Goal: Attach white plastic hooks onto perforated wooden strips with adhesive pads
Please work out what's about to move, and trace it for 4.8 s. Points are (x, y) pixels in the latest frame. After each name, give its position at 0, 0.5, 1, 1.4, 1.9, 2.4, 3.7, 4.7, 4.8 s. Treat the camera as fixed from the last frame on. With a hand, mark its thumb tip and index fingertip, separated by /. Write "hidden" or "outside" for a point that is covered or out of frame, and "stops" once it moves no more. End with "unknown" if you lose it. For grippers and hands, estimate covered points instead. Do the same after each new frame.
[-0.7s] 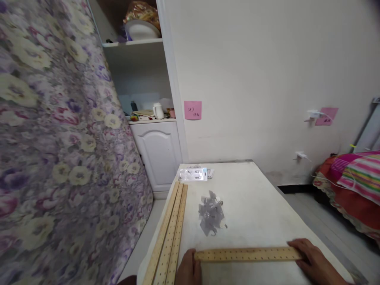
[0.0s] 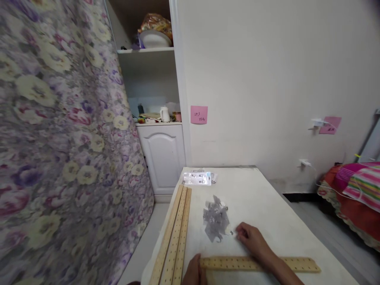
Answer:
perforated wooden strip: hidden hidden (257, 262) (267, 265) (262, 266) stops
white plastic hook: (229, 230) (229, 231) (236, 230) (228, 260) (224, 270) (222, 272) (227, 284) stops
right hand: (241, 237)/(239, 236) (237, 234)/(235, 235) (243, 235)/(244, 239) (237, 262)/(239, 265) (231, 273)/(231, 273) (236, 282)/(234, 283) outside (229, 279)/(233, 282) (228, 280)/(231, 281)

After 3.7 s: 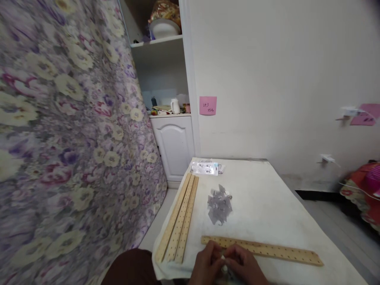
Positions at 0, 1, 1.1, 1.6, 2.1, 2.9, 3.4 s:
white plastic hook: (223, 258) (223, 257) (221, 256) (209, 243) (204, 240) stops
left hand: (222, 262)/(222, 255) (222, 258)/(221, 271) (222, 259)/(220, 271) (209, 245)/(209, 256) (205, 242)/(209, 254) (205, 241)/(207, 252) (202, 240)/(206, 250)
right hand: (225, 259)/(227, 260) (224, 253)/(228, 257) (223, 254)/(226, 255) (215, 240)/(213, 241) (211, 235)/(209, 239) (210, 239)/(209, 237) (220, 237)/(218, 233)

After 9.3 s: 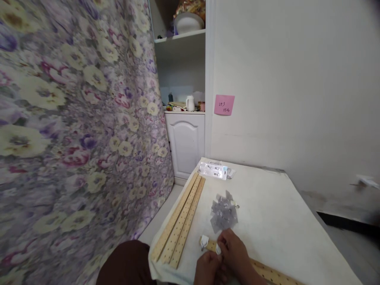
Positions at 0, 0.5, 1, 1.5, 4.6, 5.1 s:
white plastic hook: hidden hidden hidden hidden (233, 205) (259, 227)
right hand: (223, 242)/(221, 246) (222, 242)/(219, 246) (221, 243)/(219, 245) (222, 242)/(220, 245) (238, 211)/(239, 214) (261, 231)/(264, 235)

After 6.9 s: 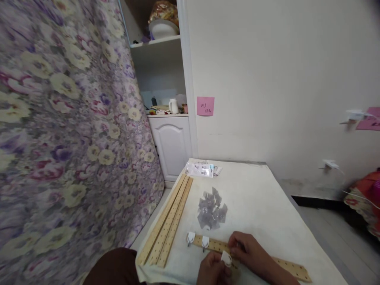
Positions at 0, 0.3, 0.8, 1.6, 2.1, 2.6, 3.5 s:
white plastic hook: (226, 258) (227, 260) (223, 256) (227, 256) (221, 246) stops
left hand: (226, 263)/(225, 263) (226, 260)/(223, 265) (225, 260)/(222, 262) (222, 253)/(228, 266) (221, 247)/(227, 257) (222, 250)/(223, 260) (224, 252)/(223, 260)
right hand: (235, 253)/(232, 252) (226, 251)/(228, 256) (233, 263)/(228, 254) (226, 250)/(229, 251) (223, 241)/(222, 243) stops

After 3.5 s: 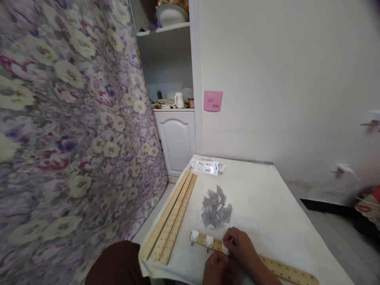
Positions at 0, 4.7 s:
right hand: (229, 243)/(226, 245) (256, 220)/(254, 219)

